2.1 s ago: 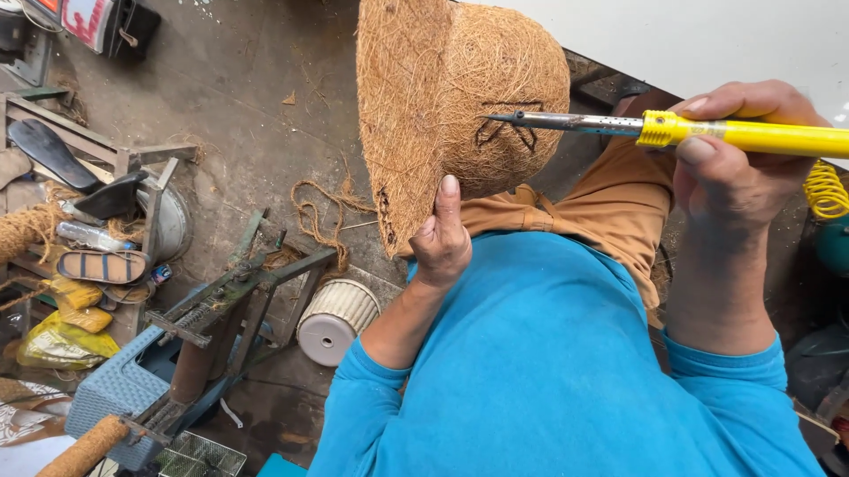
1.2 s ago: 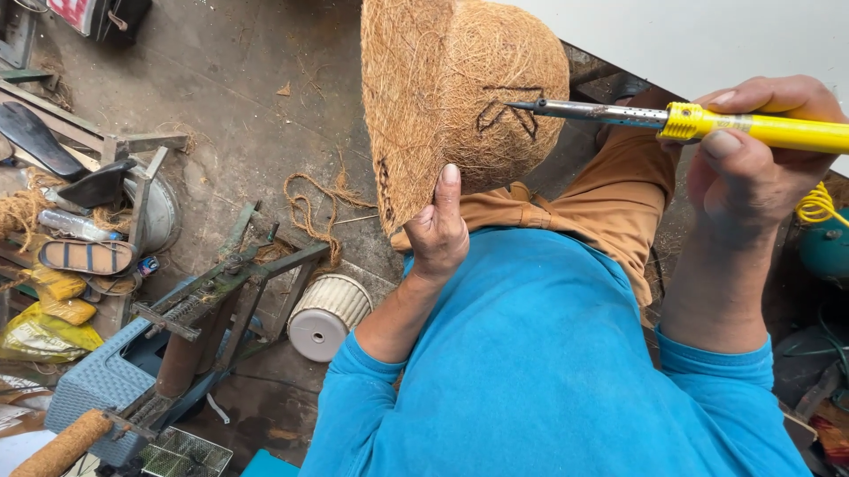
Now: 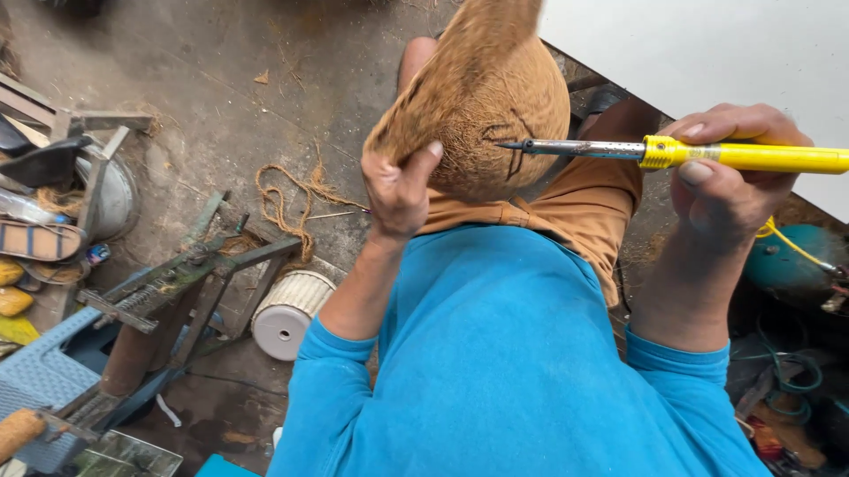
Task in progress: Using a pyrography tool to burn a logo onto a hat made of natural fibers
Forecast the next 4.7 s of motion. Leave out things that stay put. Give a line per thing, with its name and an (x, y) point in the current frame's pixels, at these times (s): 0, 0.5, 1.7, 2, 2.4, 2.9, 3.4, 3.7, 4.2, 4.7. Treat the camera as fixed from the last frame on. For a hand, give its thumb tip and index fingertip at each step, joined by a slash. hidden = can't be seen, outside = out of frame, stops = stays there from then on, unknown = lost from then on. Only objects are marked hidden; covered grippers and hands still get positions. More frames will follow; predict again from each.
brown coconut fiber cap: (478, 95) (467, 106) (469, 107) (471, 107) (463, 105) (462, 100) (461, 99) (461, 99) (469, 94) (472, 95)
yellow-handled pyrography iron: (674, 154) (645, 155) (629, 164) (627, 165) (624, 164) (631, 164) (631, 163) (636, 164) (643, 163) (647, 163)
left hand: (434, 151)/(439, 154) (423, 125)/(427, 127) (423, 126)/(428, 122) (425, 126)/(428, 123) (424, 129)/(427, 127) (424, 132)/(427, 126) (424, 134)/(427, 115) (425, 134)/(428, 118) (430, 138)/(429, 125) (433, 140)/(432, 127)
right hand: (689, 169)/(704, 137) (654, 164)/(676, 136) (636, 177)/(658, 150) (631, 181)/(651, 150) (632, 179)/(651, 150) (637, 180)/(657, 151) (636, 180)/(657, 150) (641, 177)/(663, 149) (647, 178)/(670, 149) (654, 176)/(677, 148)

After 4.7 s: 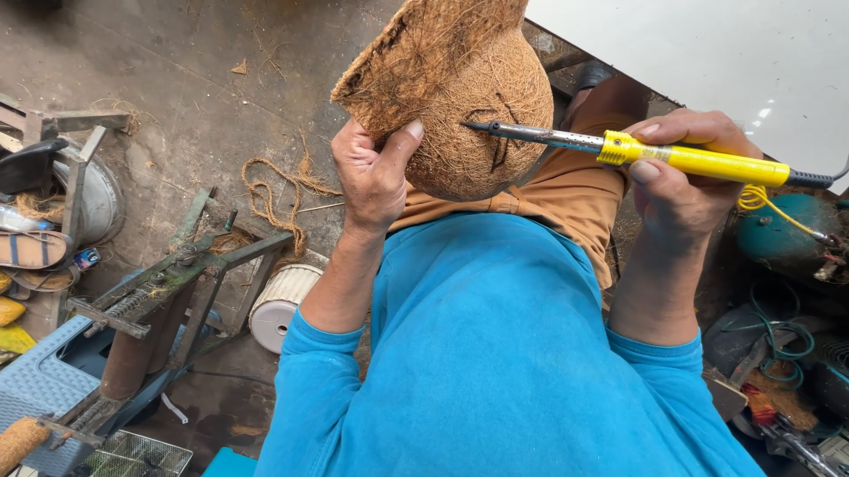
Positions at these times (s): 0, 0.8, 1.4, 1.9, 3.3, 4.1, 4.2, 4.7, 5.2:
brown coconut fiber cap: (455, 86) (457, 87) (456, 87) (456, 87) (493, 131) stops
yellow-handled pyrography iron: (635, 152) (637, 154) (635, 153) (635, 151) (648, 167) (647, 168) (647, 169) (646, 170) (654, 172)
left hand: (416, 134)/(414, 121) (416, 136)/(415, 122) (415, 135)/(415, 114) (417, 133)/(416, 118) (442, 140)/(450, 132) (442, 142)/(450, 135) (442, 141)/(450, 135) (443, 143)/(451, 134) (444, 143)/(445, 141)
right hand: (642, 166)/(666, 136) (639, 169)/(662, 139) (637, 171)/(661, 139) (639, 167)/(662, 137) (651, 179)/(667, 149) (645, 179)/(666, 149) (644, 180)/(666, 149) (644, 182)/(667, 151) (661, 181)/(684, 152)

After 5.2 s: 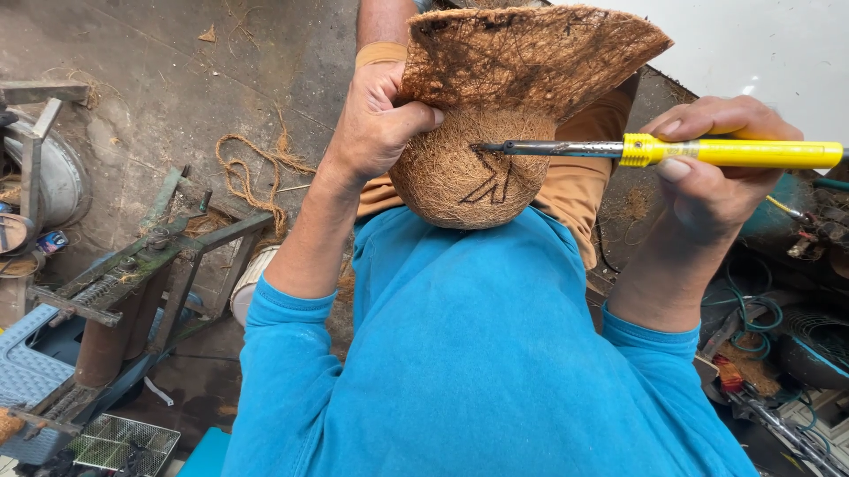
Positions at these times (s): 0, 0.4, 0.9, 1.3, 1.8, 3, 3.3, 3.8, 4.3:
brown coconut fiber cap: (494, 109) (497, 108) (495, 109) (494, 111) (463, 72) (453, 43) (455, 29) stops
yellow-handled pyrography iron: (661, 151) (658, 150) (657, 152) (660, 155) (681, 151) (636, 172) (633, 169) stops
left hand: (437, 117)/(440, 114) (437, 117)/(447, 108) (435, 119)/(449, 103) (433, 119)/(446, 106) (411, 100)/(405, 103) (411, 78)/(406, 64) (414, 74)/(372, 109) (420, 79)/(396, 71) (415, 82)/(391, 107)
right hand: (667, 161)/(695, 130) (657, 163)/(679, 129) (657, 163)/(683, 130) (666, 166)/(690, 132) (697, 163)/(726, 135) (644, 191)/(669, 171) (629, 178)/(655, 163) (624, 174)/(656, 160) (627, 177)/(658, 156)

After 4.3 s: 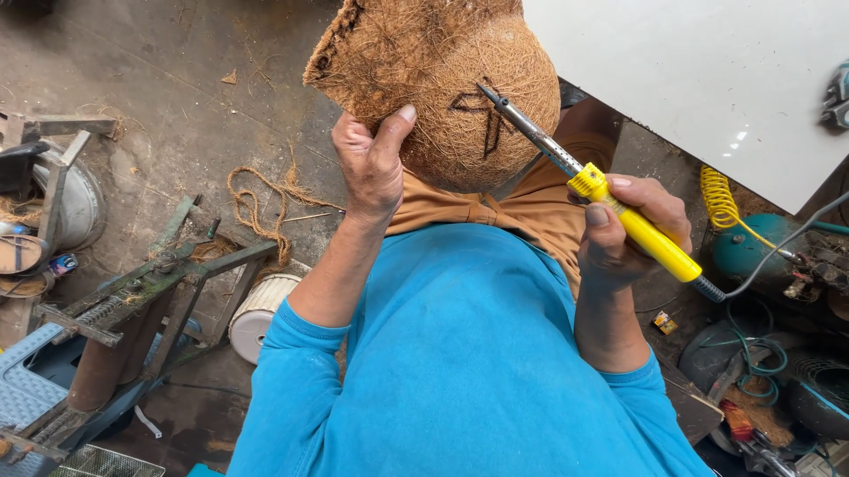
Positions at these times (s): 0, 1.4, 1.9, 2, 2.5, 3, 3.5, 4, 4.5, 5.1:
left hand: (409, 118)/(386, 139) (401, 127)/(398, 135) (400, 124)/(382, 155) (400, 124)/(383, 154) (397, 125)/(394, 131) (402, 123)/(398, 125) (400, 125)/(393, 124) (398, 126)/(391, 124) (402, 125)/(393, 129) (402, 124)/(398, 141)
right hand: (598, 201)/(624, 183) (602, 220)/(629, 196) (601, 219)/(628, 198) (600, 219)/(628, 198) (595, 215)/(618, 203) (594, 213)/(619, 203) (596, 211)/(620, 202) (598, 210)/(622, 202) stops

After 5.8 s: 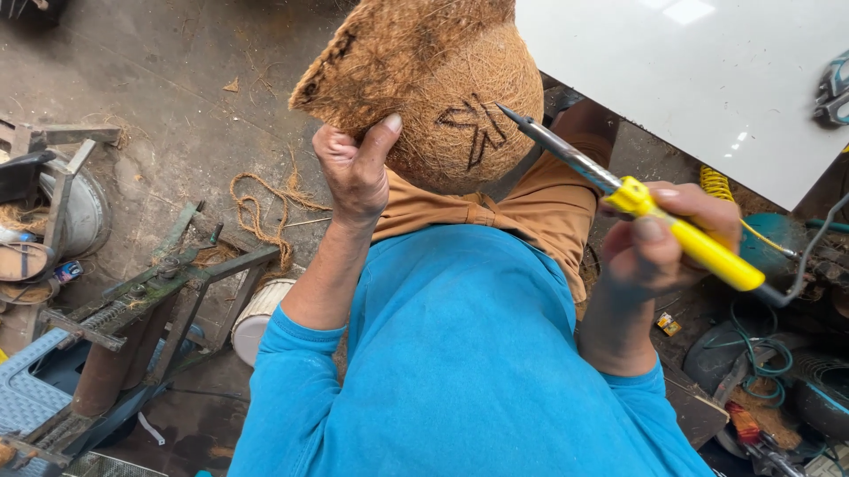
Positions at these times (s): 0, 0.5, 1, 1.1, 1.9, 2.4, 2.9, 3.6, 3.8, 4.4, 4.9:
brown coconut fiber cap: (432, 81) (461, 108) (457, 105) (451, 102) (448, 94) stops
yellow-handled pyrography iron: (642, 205) (664, 199) (625, 215) (608, 217) (600, 212) (592, 209) (590, 209) (584, 209) stops
left hand: (394, 130)/(355, 151) (409, 126)/(405, 123) (407, 119)/(405, 114) stops
right hand: (656, 219)/(676, 196) (681, 205)/(700, 185) (634, 224)/(667, 211) (614, 229)/(648, 217) (600, 224)/(638, 216) (593, 220)/(630, 211) (589, 221)/(627, 210) (582, 218)/(616, 208) stops

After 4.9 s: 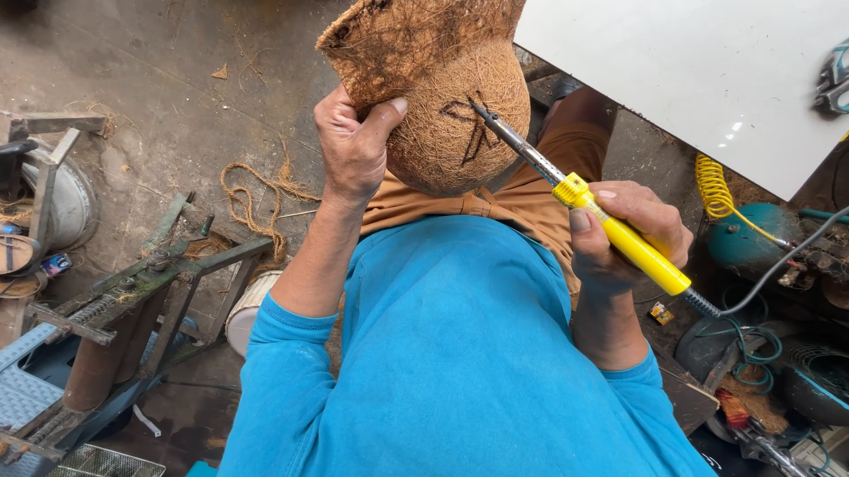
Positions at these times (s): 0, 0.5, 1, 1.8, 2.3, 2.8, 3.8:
brown coconut fiber cap: (439, 80) (441, 80) (457, 99) (475, 122) stops
yellow-handled pyrography iron: (582, 201) (584, 201) (654, 193) (648, 164) (644, 165) stops
left hand: (400, 107)/(400, 100) (401, 109)/(402, 101) (406, 115)/(406, 112) (419, 127)/(428, 113) stops
right hand: (582, 207)/(616, 200) (585, 208)/(616, 200) (663, 204)/(698, 186) (657, 169)/(678, 147) (652, 167)/(675, 146) stops

